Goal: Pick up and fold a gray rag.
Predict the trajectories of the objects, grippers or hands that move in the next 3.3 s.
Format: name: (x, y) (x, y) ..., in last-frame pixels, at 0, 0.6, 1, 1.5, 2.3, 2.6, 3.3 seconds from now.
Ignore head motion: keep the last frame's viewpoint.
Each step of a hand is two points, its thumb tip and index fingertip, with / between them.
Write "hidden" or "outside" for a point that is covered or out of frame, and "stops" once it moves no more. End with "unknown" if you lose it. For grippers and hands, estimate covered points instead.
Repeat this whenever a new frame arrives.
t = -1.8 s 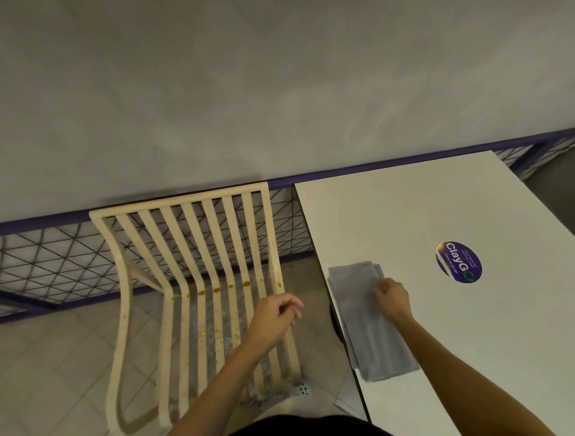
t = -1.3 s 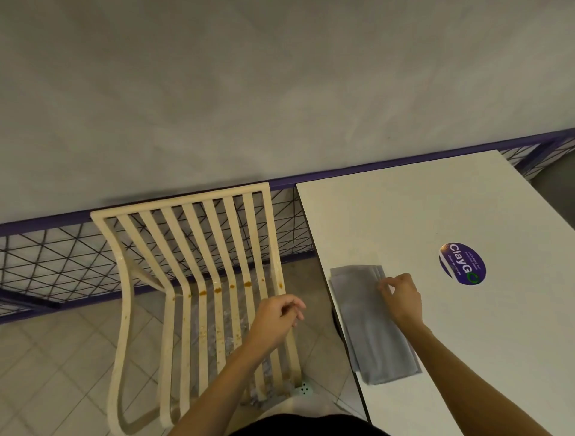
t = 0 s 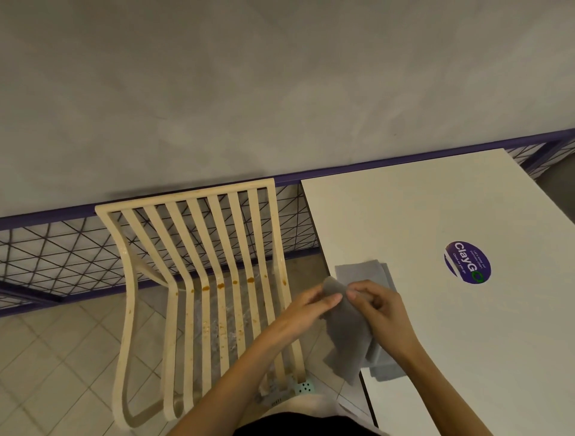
gray rag: (348, 328) (268, 308) (202, 295) (140, 298) (87, 329) (89, 320) (191, 318)
left hand: (343, 294)/(345, 287) (242, 252)/(251, 252) (128, 264)/(139, 259) (116, 291)/(112, 277) (83, 308)/(84, 292) (91, 319)/(97, 303) (183, 324)/(178, 314)
right hand: (349, 295)/(340, 293) (284, 328)/(291, 321) (254, 279)/(251, 271) (167, 273)/(160, 275) (101, 308)/(99, 298) (71, 335)/(81, 298) (196, 312)/(188, 308)

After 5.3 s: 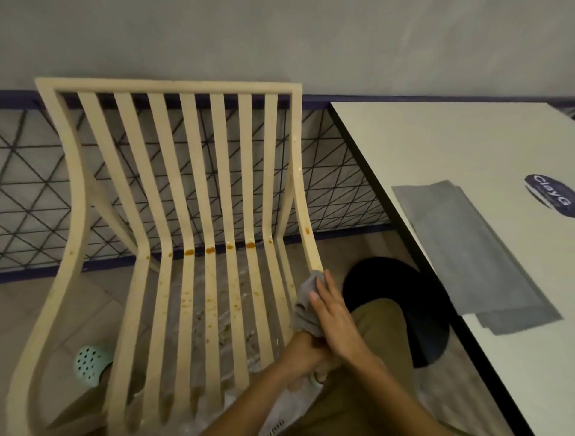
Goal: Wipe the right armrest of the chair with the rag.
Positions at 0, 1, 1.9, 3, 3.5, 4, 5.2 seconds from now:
gray rag: (308, 302) (314, 285) (310, 286) (305, 277) (308, 272) (305, 274) (306, 263)
left hand: (321, 329)/(317, 306) (323, 319)/(326, 317) (330, 317)/(327, 299) (334, 318)/(329, 304) (323, 305)/(329, 314) (322, 305)/(328, 305) (297, 262)/(301, 256)
right hand: (310, 293)/(319, 271) (316, 276)/(314, 269) (309, 281)/(306, 273) (306, 263)/(299, 270) (306, 255)/(299, 269) (303, 256)/(301, 263) (297, 256)/(304, 253)

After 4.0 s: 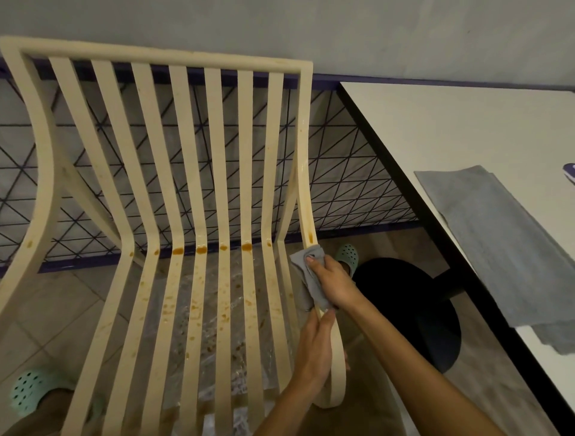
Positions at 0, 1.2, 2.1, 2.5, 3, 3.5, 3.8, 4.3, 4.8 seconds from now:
gray rag: (311, 274) (313, 262) (307, 262) (317, 251) (311, 217) (313, 200) (313, 216) (309, 178) (309, 190)
left hand: (331, 311)/(338, 311) (303, 260)/(308, 253) (305, 293)/(301, 280) (322, 244)/(310, 232) (316, 214)/(300, 214) (313, 191)/(299, 197) (310, 208)/(297, 215) (309, 168)/(291, 167) (308, 183)/(292, 191)
right hand: (309, 254)/(306, 262) (302, 254)/(310, 250) (302, 242)/(307, 238) (334, 260)/(342, 243) (304, 259)/(301, 263) (304, 258)/(300, 255) (307, 256)/(305, 263) (298, 225)/(295, 229) (297, 228)/(294, 228)

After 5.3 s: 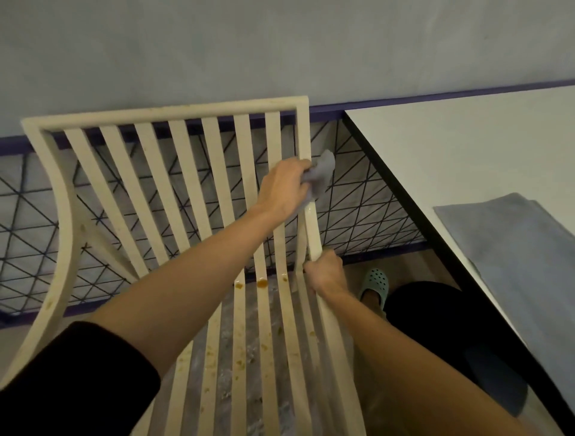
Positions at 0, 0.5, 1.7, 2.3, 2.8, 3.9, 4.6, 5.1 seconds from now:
gray rag: (317, 176) (312, 140) (316, 121) (320, 222) (319, 215) (275, 190) (313, 296) (331, 401)
left hand: (304, 180)/(311, 170) (300, 141)/(304, 139) (305, 118)/(311, 111) (306, 220)/(312, 220) (308, 212)/(318, 209) (279, 178)/(275, 181) (318, 286)/(319, 291) (350, 388)/(343, 381)
right hand: (306, 263)/(311, 263) (307, 265)/(312, 263) (306, 263)/(312, 261) (306, 265)/(309, 264) (305, 264)/(310, 264) (305, 263)/(312, 258) (342, 262)/(328, 277) (330, 292)/(325, 312)

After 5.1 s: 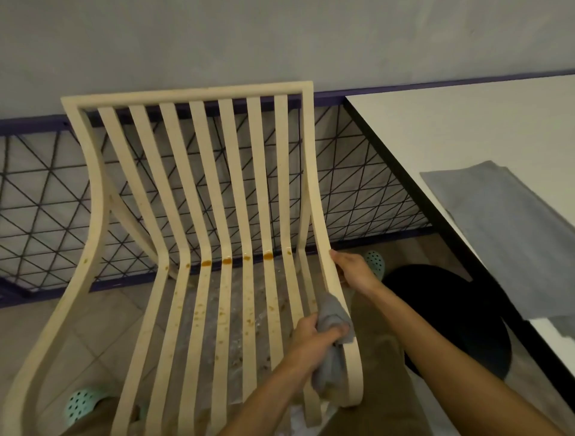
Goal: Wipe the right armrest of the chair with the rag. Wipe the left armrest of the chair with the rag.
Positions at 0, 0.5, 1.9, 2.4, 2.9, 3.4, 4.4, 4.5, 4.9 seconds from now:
gray rag: (332, 337) (282, 323) (38, 415) (69, 335) (60, 356) (56, 364) (90, 308) (85, 299) (82, 279)
left hand: (348, 325)/(341, 323) (266, 297)/(275, 300) (35, 423)/(52, 414) (8, 402)/(66, 391) outside/(54, 363) (14, 351)/(72, 346) (28, 293)/(69, 291) (25, 294)/(65, 289) (23, 294)/(53, 286)
right hand: (331, 251)/(326, 267) (302, 272)/(296, 264) (62, 405)/(25, 404) (95, 336)/(54, 331) (55, 373)/(37, 367) (58, 381)/(35, 367) (90, 328)/(67, 320) (92, 313)/(67, 305) (94, 297)/(72, 271)

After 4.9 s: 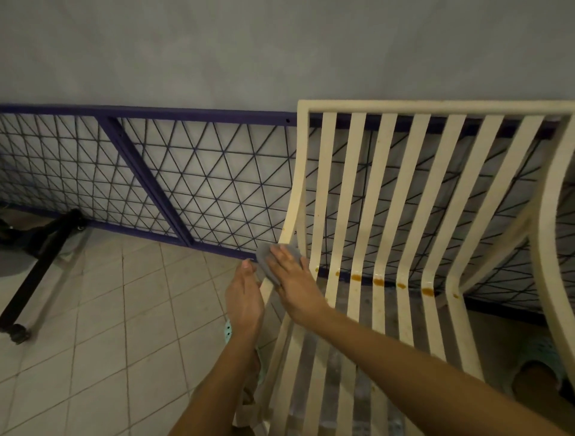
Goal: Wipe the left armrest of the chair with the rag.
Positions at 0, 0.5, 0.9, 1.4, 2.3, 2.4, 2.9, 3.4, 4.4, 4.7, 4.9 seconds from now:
gray rag: (272, 261) (278, 264) (283, 237) (282, 278) (279, 285) (280, 285) (280, 281) (284, 235) (290, 218) (291, 214) (294, 190)
left hand: (244, 261)/(259, 261) (256, 246)/(268, 243) (263, 243)/(270, 241) (255, 244)/(265, 245) (254, 246)/(266, 248) (253, 245)/(267, 249) (256, 243)/(271, 249) (262, 245)/(271, 250) (296, 239)/(288, 238) (297, 229)/(289, 235) (298, 228)/(290, 235)
right hand: (277, 280)/(268, 251) (285, 281)/(270, 266) (294, 255)/(277, 231) (287, 296)/(269, 283) (277, 305)/(259, 283) (277, 306)/(260, 285) (285, 297)/(264, 284) (299, 247)/(278, 232) (297, 228)/(287, 209) (311, 218)/(285, 214) (312, 196)/(286, 189)

